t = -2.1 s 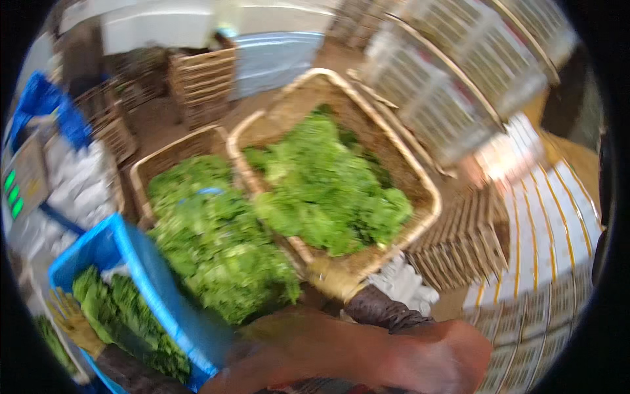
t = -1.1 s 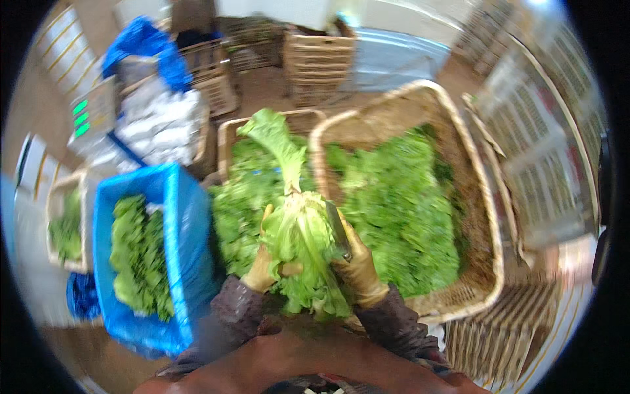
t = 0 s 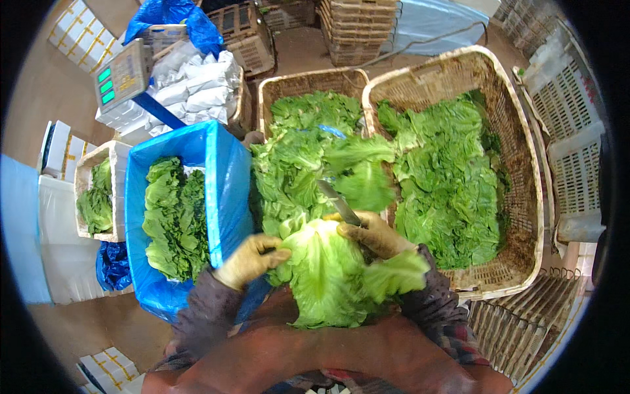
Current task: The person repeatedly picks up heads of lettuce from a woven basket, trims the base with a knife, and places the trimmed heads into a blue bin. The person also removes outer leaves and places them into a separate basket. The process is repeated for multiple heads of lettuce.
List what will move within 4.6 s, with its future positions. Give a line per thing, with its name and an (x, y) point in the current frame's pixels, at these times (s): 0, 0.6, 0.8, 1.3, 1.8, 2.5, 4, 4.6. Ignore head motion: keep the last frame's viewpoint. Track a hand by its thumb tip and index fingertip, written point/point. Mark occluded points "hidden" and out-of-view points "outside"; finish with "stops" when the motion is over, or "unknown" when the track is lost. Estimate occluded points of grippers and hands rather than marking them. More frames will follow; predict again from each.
steel knife: (340, 205) (341, 229) (342, 235) (342, 247) (466, 93) (458, 95) (363, 193) (241, 230)
green lettuce head: (325, 274) (262, 266) (203, 247) (155, 202) hidden hidden hidden hidden
green lettuce head: hidden hidden hidden (414, 127) (435, 113) (396, 95) (345, 256) (257, 281)
left hand: (289, 253)/(287, 254) (237, 256)/(278, 213) (196, 240)/(220, 213) (140, 201)/(147, 180) (390, 118)/(389, 117) (398, 133)/(359, 55) (330, 234)/(325, 210) (249, 242)/(263, 231)
right hand: (346, 234)/(333, 220) (343, 158)/(348, 147) (335, 193)/(344, 171) (346, 258)/(355, 249) (463, 95)/(466, 103) (436, 112)/(433, 61) (355, 220)/(354, 203) (250, 244)/(231, 227)

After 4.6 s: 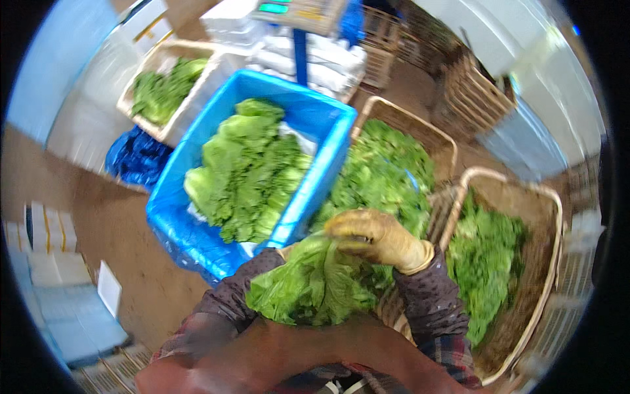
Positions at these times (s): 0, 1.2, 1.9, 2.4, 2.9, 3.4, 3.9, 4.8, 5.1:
steel knife: (352, 238) hidden (508, 212) (520, 215) (506, 250) (440, 349) (421, 244) (450, 221) (416, 252)
green lettuce head: (310, 281) (199, 208) hidden hidden hidden hidden hidden hidden hidden
green lettuce head: hidden hidden (490, 230) (478, 208) (396, 227) (351, 258) (358, 287) (385, 267) (384, 304)
left hand: (336, 246)/(353, 246) (202, 206)/(178, 209) (498, 220)/(505, 200) (483, 196)/(483, 190) (406, 225)/(381, 172) (352, 244)/(345, 197) (361, 278)/(364, 240) (381, 240)/(391, 235) (369, 225)/(365, 216)
right hand: (352, 255)/(345, 229) (313, 254)/(299, 237) (507, 214)/(508, 215) (512, 220)/(511, 210) (513, 262)/(500, 251) (421, 311)/(413, 293) (414, 260)/(421, 239) (447, 248)/(438, 232) (414, 272)/(392, 265)

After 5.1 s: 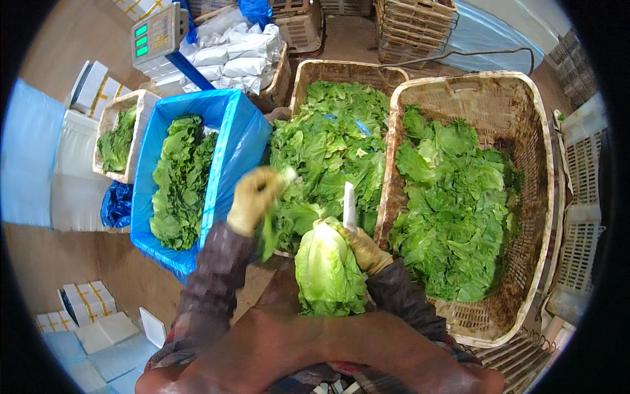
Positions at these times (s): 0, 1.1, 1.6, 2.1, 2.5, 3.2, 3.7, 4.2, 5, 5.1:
steel knife: (349, 208) (328, 220) (507, 164) (469, 201) (418, 241) (268, 206) (333, 222) hidden hidden hidden
green lettuce head: (330, 271) (225, 120) (218, 121) (211, 122) (204, 123) stops
green lettuce head: hidden hidden (455, 149) (441, 153) (390, 156) (249, 231) (293, 266) (263, 234) (202, 147) (213, 147)
left hand: (281, 190)/(280, 181) (218, 133)/(222, 109) (214, 111)/(198, 96) (419, 171)/(418, 150) (341, 124)/(370, 132) (251, 250)/(241, 191) (267, 198)/(263, 175) (260, 206)/(293, 205) (203, 166)/(201, 136) (213, 167)/(219, 146)
right hand: (347, 232)/(327, 227) (326, 233)/(338, 215) (502, 179)/(510, 171) (446, 154)/(454, 144) (422, 223)/(417, 211) (304, 201)/(297, 194) (330, 258)/(324, 236) (376, 175)/(388, 158) (294, 215)/(309, 199) (311, 259)/(326, 247)

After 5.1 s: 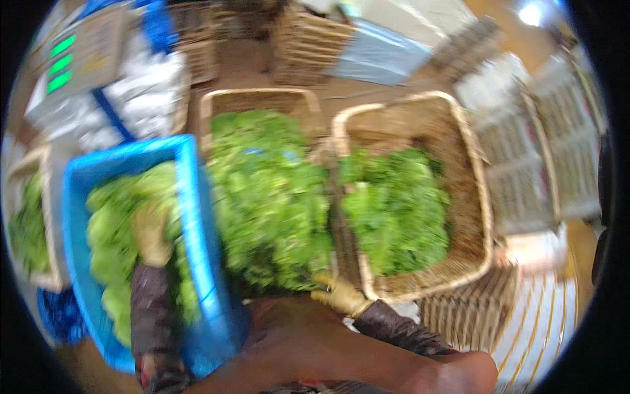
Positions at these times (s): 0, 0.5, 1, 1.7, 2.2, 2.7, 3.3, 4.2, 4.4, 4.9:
steel knife: hidden hidden hidden (349, 269) (359, 207) (239, 214) (140, 249) (320, 218) (347, 211) (391, 199)
green lettuce head: (372, 222) (352, 210) (349, 223) (317, 314) (330, 283) (256, 293) (146, 317) (158, 246) stops
bunch of loose lettuce leaves: hidden hidden hidden hidden hidden hidden hidden hidden (371, 204) (367, 188)
left hand: (161, 236)/(165, 209) (225, 228)/(204, 205) (357, 241)/(333, 200) (309, 303)/(314, 272) (326, 279)/(323, 250) (242, 308)/(208, 252) (158, 337)/(139, 288) (145, 240)/(141, 213) (140, 236)/(132, 217) (373, 182)/(370, 173)
right hand: (312, 294)/(314, 277) (378, 190)/(381, 172) (397, 249)/(390, 230) (368, 294)/(321, 280) (354, 239)/(345, 233) (242, 242)/(234, 232) (166, 256)/(142, 225) (271, 288)/(253, 270) (390, 239)/(391, 223) (389, 210)/(399, 198)

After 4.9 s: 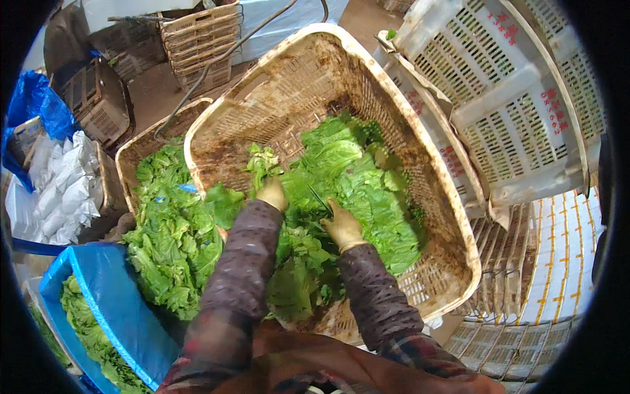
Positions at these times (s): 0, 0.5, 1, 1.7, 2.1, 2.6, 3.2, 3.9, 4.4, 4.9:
steel knife: (322, 202) hidden hidden hidden hidden (235, 312) (182, 292) hidden hidden outside
green lettuce head: (315, 202) (302, 193) (277, 224) (184, 328) (179, 375) (244, 371) (209, 344) (140, 356) (126, 362) (120, 369)
green lettuce head: hidden hidden hidden hidden hidden hidden hidden hidden (110, 369) (282, 200)
bunch of loose lettuce leaves: (281, 202) (231, 265) hidden hidden hidden hidden hidden hidden hidden hidden
left hand: (284, 193)/(279, 181) (228, 281)/(222, 275) (232, 275)/(241, 241) (179, 344)/(152, 303) (179, 381)/(149, 351) (219, 373)/(197, 335) (196, 358)/(169, 319) (156, 364)/(141, 344) (110, 343)/(94, 333) (215, 373)/(202, 360)
right hand: (322, 218)/(333, 195) (310, 194)/(325, 179) (326, 255)/(328, 248) (211, 323)/(204, 305) (176, 330)/(186, 317) (246, 338)/(237, 327) (204, 321)/(190, 302) unknown

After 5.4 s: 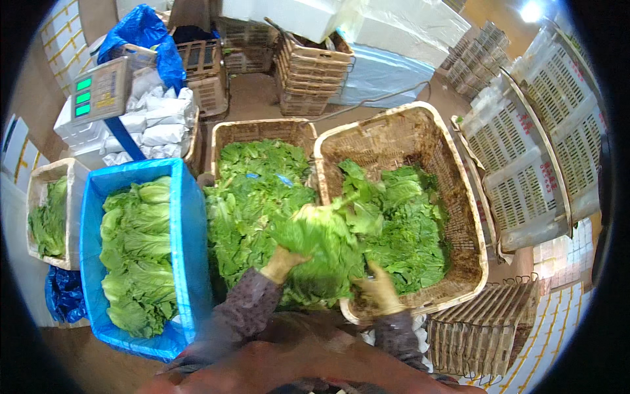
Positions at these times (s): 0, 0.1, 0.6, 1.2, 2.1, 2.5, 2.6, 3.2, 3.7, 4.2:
steel knife: (366, 266) (398, 249) (290, 243) (294, 270) (292, 247) (332, 191) (325, 198) (290, 226) (150, 151) (301, 287)
green lettuce head: (320, 246) (292, 254) (253, 299) (294, 324) (282, 316) (246, 301) (259, 293) (277, 273) (94, 211) (102, 202)
left hand: (315, 254)/(306, 222) (291, 267)/(281, 229) (251, 323)/(216, 268) (271, 281)/(273, 273) (275, 304)/(266, 259) (228, 262)/(261, 248) (224, 263)/(263, 252) (257, 255)/(277, 253) (108, 217)/(78, 217) (107, 198)/(93, 198)
right hand: (364, 271)/(372, 258) (367, 264)/(375, 251) (297, 265)/(303, 257) (302, 291)/(288, 283) (294, 271)/(297, 270) (331, 228)/(337, 206) (336, 220)/(349, 193) (303, 241)/(289, 232) (144, 193)/(152, 165) (312, 296)/(311, 282)

